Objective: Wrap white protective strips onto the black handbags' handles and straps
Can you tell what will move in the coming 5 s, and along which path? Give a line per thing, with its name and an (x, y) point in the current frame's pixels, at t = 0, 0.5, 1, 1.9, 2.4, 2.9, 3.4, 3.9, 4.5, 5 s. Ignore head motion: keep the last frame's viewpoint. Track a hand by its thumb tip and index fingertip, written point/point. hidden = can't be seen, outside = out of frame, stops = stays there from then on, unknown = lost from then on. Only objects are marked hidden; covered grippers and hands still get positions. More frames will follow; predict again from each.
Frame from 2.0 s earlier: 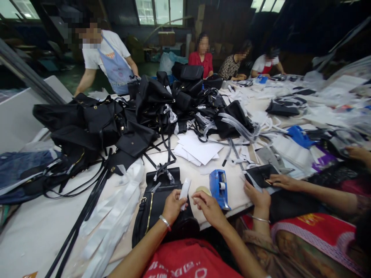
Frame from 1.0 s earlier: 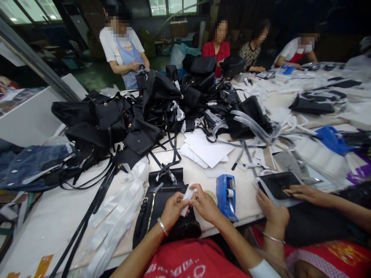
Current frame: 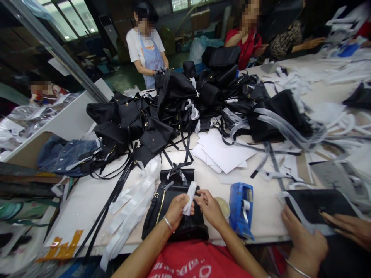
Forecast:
white protective sheet: hidden hidden hidden hidden hidden hidden (153, 189) (137, 214) (130, 213) (128, 216)
left hand: (191, 196)/(192, 200) (188, 211)/(190, 209) (157, 205)/(158, 201) (155, 210)/(156, 215) (152, 208)/(153, 217) (153, 206)/(154, 215) (136, 210)/(142, 207) (127, 211)/(133, 204) (129, 208)/(126, 190) (126, 206)/(132, 199)
right hand: (197, 198)/(197, 192) (188, 202)/(189, 200) (184, 202)/(185, 199) (199, 195)/(199, 198) (262, 151)/(263, 148) unknown

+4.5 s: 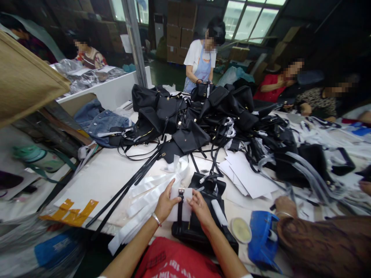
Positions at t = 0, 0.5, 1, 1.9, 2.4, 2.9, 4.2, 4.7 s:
black handbag with gold zipper: (203, 217) (202, 216) (204, 214) (201, 185) (201, 200) (201, 218) (204, 220) (207, 218)
white protective sheet: (180, 204) (179, 206) (179, 205) (177, 195) (179, 200) (181, 206) (190, 199) (190, 201)
left hand: (181, 199)/(175, 180) (182, 196)/(182, 191) (183, 193)/(185, 190) (185, 200)/(186, 195) unknown
right hand: (189, 200)/(189, 189) (187, 192)/(187, 192) (188, 191)/(188, 191) (185, 195)/(183, 193) unknown

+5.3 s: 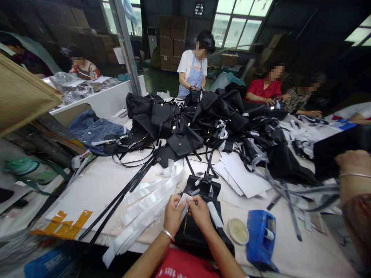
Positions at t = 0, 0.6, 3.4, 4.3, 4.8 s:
black handbag with gold zipper: (200, 218) (198, 216) (209, 224) (202, 217) (200, 212)
white protective sheet: (184, 204) (186, 203) (192, 214) (186, 210) (180, 208)
left hand: (186, 202)/(182, 202) (185, 202)/(185, 204) (198, 210)/(193, 207) (191, 206)/(190, 205) (185, 198)/(187, 195)
right hand: (189, 199)/(190, 203) (189, 198)/(190, 203) outside (196, 205)/(193, 196) (190, 198)/(191, 197)

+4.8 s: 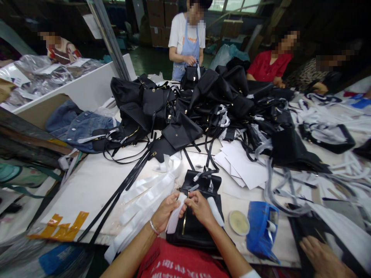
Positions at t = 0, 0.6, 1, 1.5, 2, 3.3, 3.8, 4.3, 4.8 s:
black handbag with gold zipper: (198, 216) (199, 221) (198, 223) (202, 225) (203, 223) (204, 228) (199, 227) (196, 221) (199, 218)
left hand: (182, 202)/(184, 197) (180, 209)/(186, 210) (173, 212)/(182, 215) (179, 216)/(183, 211) (182, 216)/(181, 211) (182, 216)/(183, 214) (181, 218)/(182, 216) (177, 224)/(181, 217) (173, 210)/(178, 216)
right hand: (187, 200)/(189, 198) (186, 199)/(185, 190) (183, 215)/(182, 209) (177, 222)/(178, 207) (266, 248)/(261, 235) outside (182, 221)/(176, 223) (181, 217)/(177, 204) (180, 213)/(184, 201)

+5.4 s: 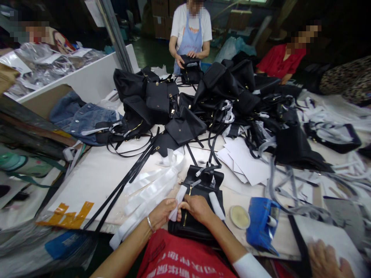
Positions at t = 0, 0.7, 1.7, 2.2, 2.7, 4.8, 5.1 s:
black handbag with gold zipper: (202, 208) (200, 212) (204, 211) (210, 204) (210, 203) (208, 207) (208, 207)
white protective sheet: (178, 201) (183, 201) (184, 201) (186, 198) (191, 194) (187, 202) (187, 202)
left hand: (179, 201)/(181, 208) (182, 206)/(184, 212) (187, 207)/(184, 195) (189, 206)/(187, 195) (195, 204)/(189, 191) (137, 213)/(140, 208) (128, 206)/(127, 206)
right hand: (181, 204)/(186, 204) (184, 201)/(185, 207) (211, 166)/(215, 170) (256, 120)/(258, 117) (202, 178)/(188, 178) (254, 223)/(255, 222) (199, 211)/(204, 218)

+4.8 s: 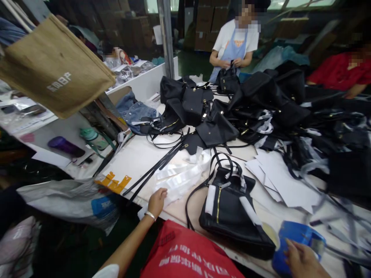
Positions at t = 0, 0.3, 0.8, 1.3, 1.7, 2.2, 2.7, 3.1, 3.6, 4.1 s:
long white protective strip: hidden hidden (161, 194) (171, 199) (166, 202) (174, 196) (171, 191) (161, 169) (159, 173) (175, 183)
left hand: (166, 193)/(168, 191) (158, 187)/(157, 187) (160, 183)/(161, 183) (172, 187)/(174, 191) (184, 184)/(183, 187) (177, 180)/(178, 174) (170, 185)/(168, 186) (158, 164)/(160, 164) (156, 168)/(158, 169) (174, 179)/(174, 182)
right hand: (287, 239)/(288, 241) (229, 201)/(233, 211) (170, 190)/(172, 193) (174, 194)/(174, 194) (159, 208)/(159, 209) (176, 205)/(176, 206) (177, 197)/(177, 200) (154, 193)/(156, 187) (160, 188)/(161, 189) (180, 184)/(180, 189)

